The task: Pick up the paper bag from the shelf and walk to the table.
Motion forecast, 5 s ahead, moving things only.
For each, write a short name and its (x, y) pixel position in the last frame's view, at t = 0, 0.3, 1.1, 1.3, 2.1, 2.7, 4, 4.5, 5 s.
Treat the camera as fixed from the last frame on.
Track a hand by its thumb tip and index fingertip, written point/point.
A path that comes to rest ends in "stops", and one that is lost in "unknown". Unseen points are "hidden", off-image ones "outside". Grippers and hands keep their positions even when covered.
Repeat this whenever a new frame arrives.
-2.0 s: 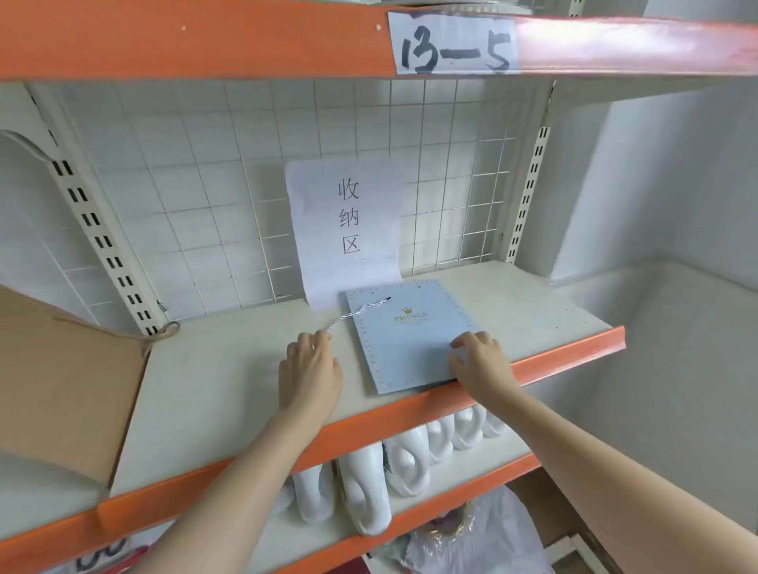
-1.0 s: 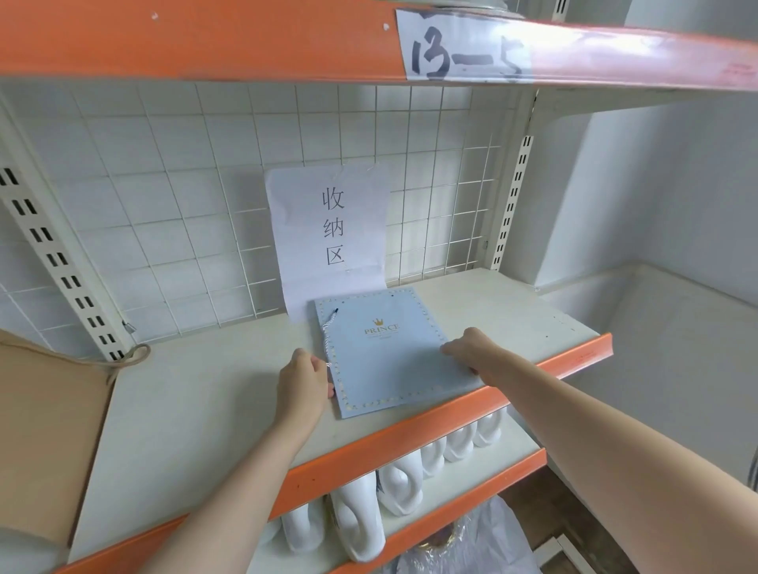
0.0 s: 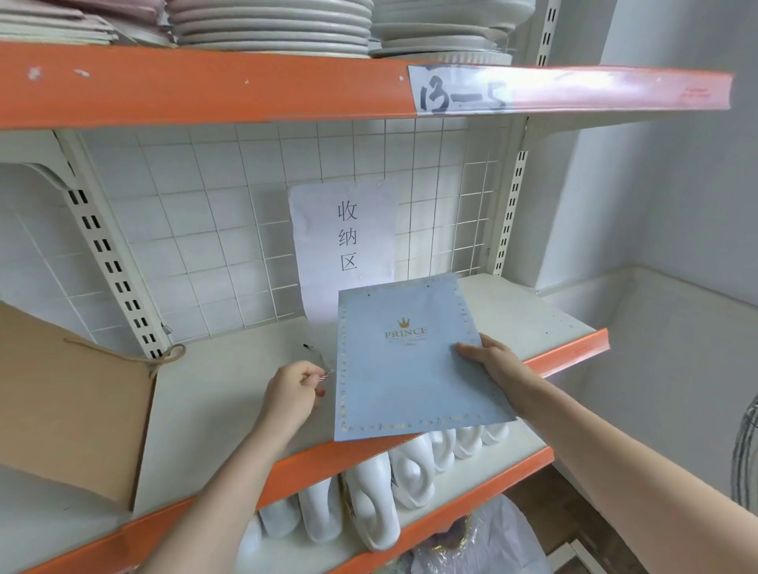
light blue paper bag: (415, 356) (494, 396) hidden hidden hidden hidden hidden hidden hidden
silver twisted rope with black tips: (322, 369) (357, 378) outside hidden hidden hidden hidden hidden hidden
left hand: (309, 375)/(328, 378) (349, 375)/(366, 386) outside unknown
right hand: (458, 348)/(447, 343) (549, 390)/(540, 381) unknown

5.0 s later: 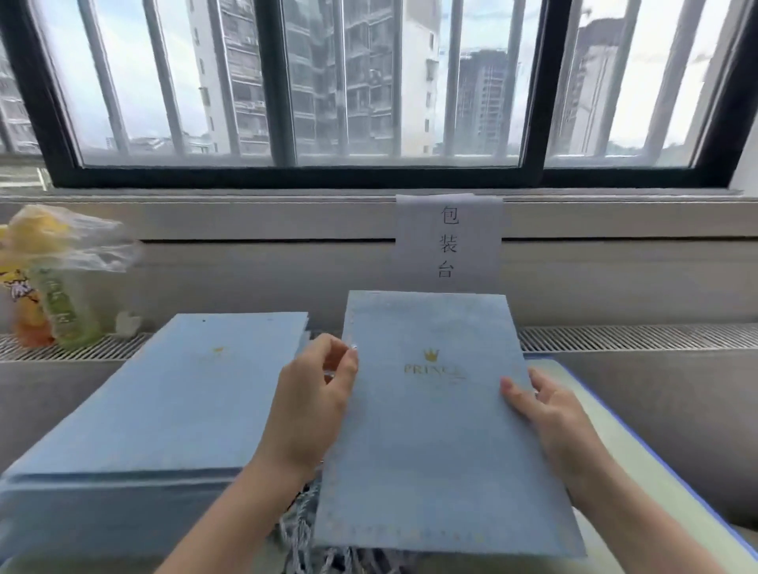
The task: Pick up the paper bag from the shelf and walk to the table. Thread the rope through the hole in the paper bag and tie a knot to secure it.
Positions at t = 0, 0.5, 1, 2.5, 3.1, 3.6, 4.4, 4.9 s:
light blue paper bag: (438, 412) (486, 432) (522, 424) (469, 537) (469, 537) (455, 530) (493, 544) outside
silver twisted rope with black tips: (352, 349) (350, 388) (386, 434) (463, 404) (499, 419) (514, 440) (558, 467) (561, 472)
left hand: (355, 347)/(359, 368) (341, 374)/(355, 387) (378, 421)/(384, 432) (432, 401)/(435, 404) (392, 386)/(400, 402) (363, 392)/(343, 363) (395, 381)/(397, 379) (389, 397)/(411, 406)
right hand: (499, 383)/(485, 377) (532, 394)/(516, 398) (566, 380)/(563, 393) (526, 377)/(525, 368) (386, 399)/(381, 396) (425, 409)/(408, 420) (419, 393)/(410, 398) (425, 406)/(420, 406)

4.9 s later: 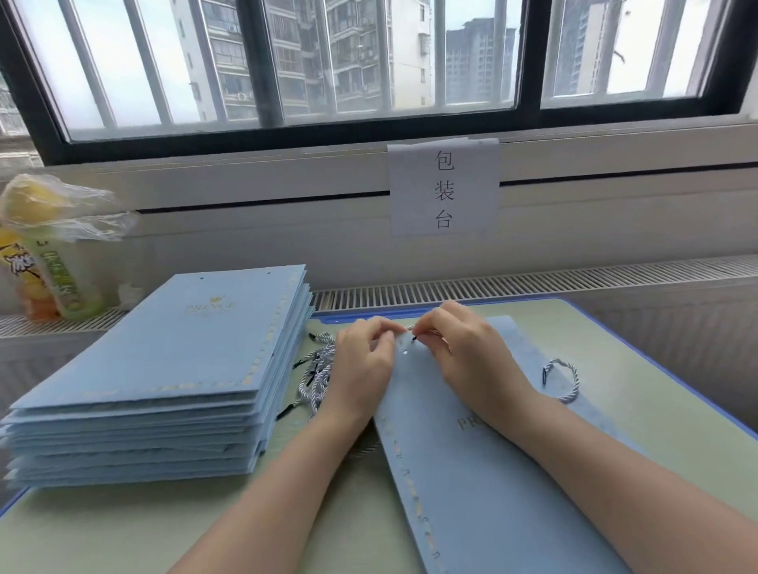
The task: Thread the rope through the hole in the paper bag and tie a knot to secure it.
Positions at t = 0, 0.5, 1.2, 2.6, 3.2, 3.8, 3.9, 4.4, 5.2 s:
light blue paper bag: (503, 467) (504, 466) (506, 471) (502, 469) (511, 473) (497, 471) (490, 465) (484, 471) (484, 471)
silver twisted rope with black tips: (565, 381) (566, 379) (556, 384) (554, 380) (438, 315) (411, 296) (415, 299) (455, 407) (455, 441)
left hand: (388, 328)/(411, 335) (398, 330)/(401, 350) (390, 317)/(371, 362) (400, 325)/(377, 365) (381, 356)/(394, 344) (364, 296)/(384, 308) (352, 294)/(377, 323) (433, 337)/(429, 319) (417, 338)/(429, 328)
right hand: (424, 333)/(420, 335) (407, 345)/(411, 343) (398, 350)/(403, 348) (398, 355)/(404, 346) (452, 281)/(440, 289) (456, 307)/(453, 323) (469, 297)/(460, 324) (428, 329)/(411, 330) (424, 329)/(421, 325)

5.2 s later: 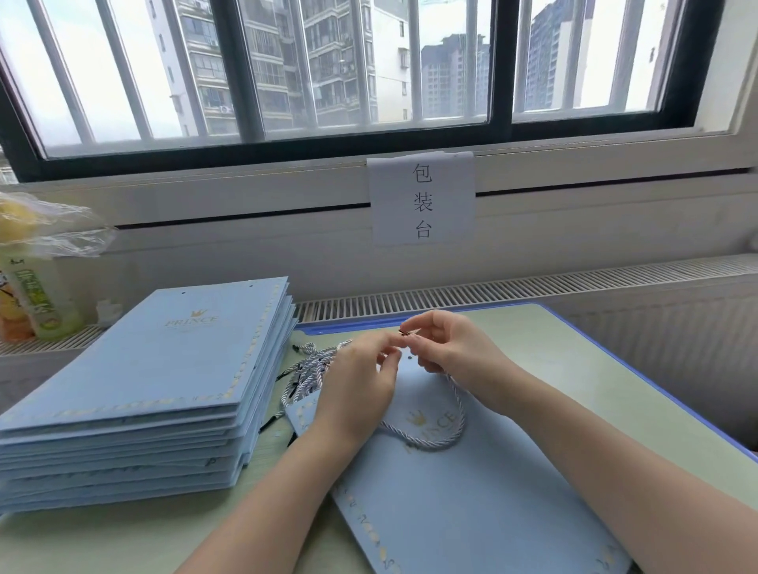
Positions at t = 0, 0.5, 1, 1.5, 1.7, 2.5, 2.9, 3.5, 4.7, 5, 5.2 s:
light blue paper bag: (464, 473) (461, 478) (454, 491) (449, 498) (451, 499) (453, 504) (456, 494) (505, 440) (408, 305) (436, 235) (479, 238)
silver twisted rope with black tips: (436, 445) (435, 450) (418, 450) (408, 456) (407, 456) (414, 475) (420, 454) (473, 381) (384, 296) hidden hidden
left hand: (397, 346)/(409, 336) (386, 342)/(382, 333) (369, 351)/(369, 370) (372, 345)/(378, 364) (380, 337)/(386, 354) (379, 343)/(367, 378) (381, 341)/(380, 353) (389, 330)/(394, 352) (315, 283)/(326, 289) (365, 314)/(380, 320) (356, 339)/(369, 332)
right hand: (404, 337)/(401, 334) (412, 334)/(414, 340) (391, 354)/(385, 356) (388, 360)/(378, 358) (386, 365)/(376, 361) (381, 368)/(382, 365) (399, 331)/(396, 335) (507, 273)/(496, 272) (429, 342)/(391, 297) (472, 270)/(470, 248) (515, 248)/(522, 237)

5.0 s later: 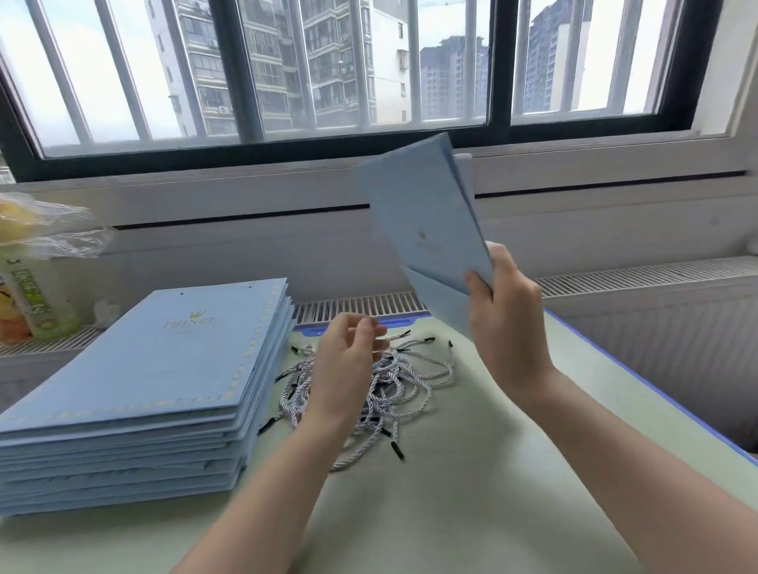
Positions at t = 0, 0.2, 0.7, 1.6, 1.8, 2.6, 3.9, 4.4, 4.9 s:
light blue paper bag: (436, 237) (479, 240) (425, 334) (380, 306) (384, 306) (408, 339) (508, 471) stops
silver twisted rope with black tips: hidden hidden hidden (422, 384) (436, 377) (525, 314) (401, 347) (412, 326) (437, 311)
left hand: (364, 316)/(380, 321) (355, 340)/(369, 334) (318, 303)/(380, 320) (315, 332)/(324, 330) (317, 334)/(322, 336) (343, 343)/(362, 322) (355, 349)/(370, 352) (395, 338)/(403, 352) (379, 337)/(400, 344)
right hand: (472, 272)/(469, 250) (515, 250)/(522, 239) (474, 300)/(464, 312) (427, 381)/(437, 373) (437, 361)/(441, 361) (520, 271)/(499, 266) (389, 308)/(365, 317) (452, 304)/(429, 302) (510, 296)/(480, 282)

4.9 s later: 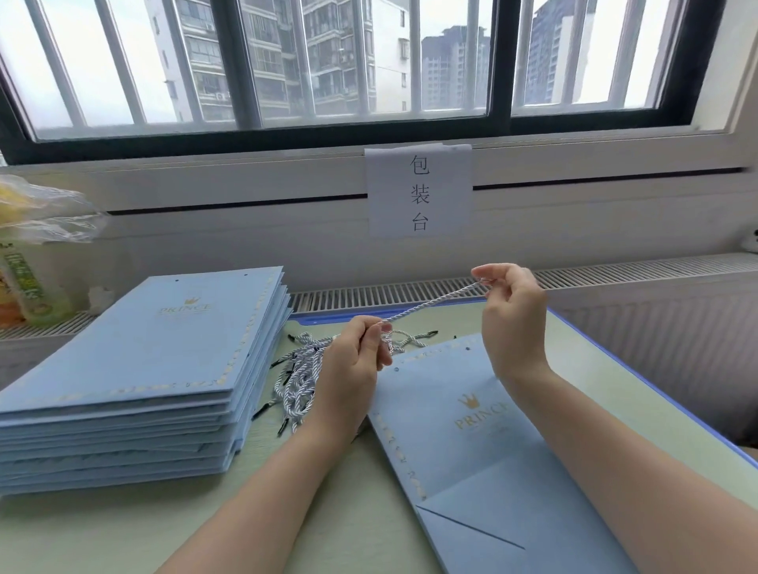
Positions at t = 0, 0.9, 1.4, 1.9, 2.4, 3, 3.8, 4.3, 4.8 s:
silver twisted rope with black tips: (432, 301) (488, 351) (489, 353) (502, 360) (496, 357) (495, 353) (496, 361) (501, 359) (505, 353)
left hand: (374, 325)/(394, 332) (394, 335)/(394, 334) (391, 339)/(394, 353) (381, 346)/(380, 347) (369, 328)/(354, 360) (382, 328)/(355, 359) (362, 318)/(362, 367) (363, 317)/(340, 359) (355, 319)/(337, 365)
right hand: (505, 287)/(475, 272) (403, 325)/(397, 332) (391, 334)/(381, 336) (402, 343)/(405, 353) (389, 353)/(392, 361) (373, 358)/(380, 366) (376, 357)/(371, 344) (378, 345)/(376, 343) (385, 338)/(397, 343)

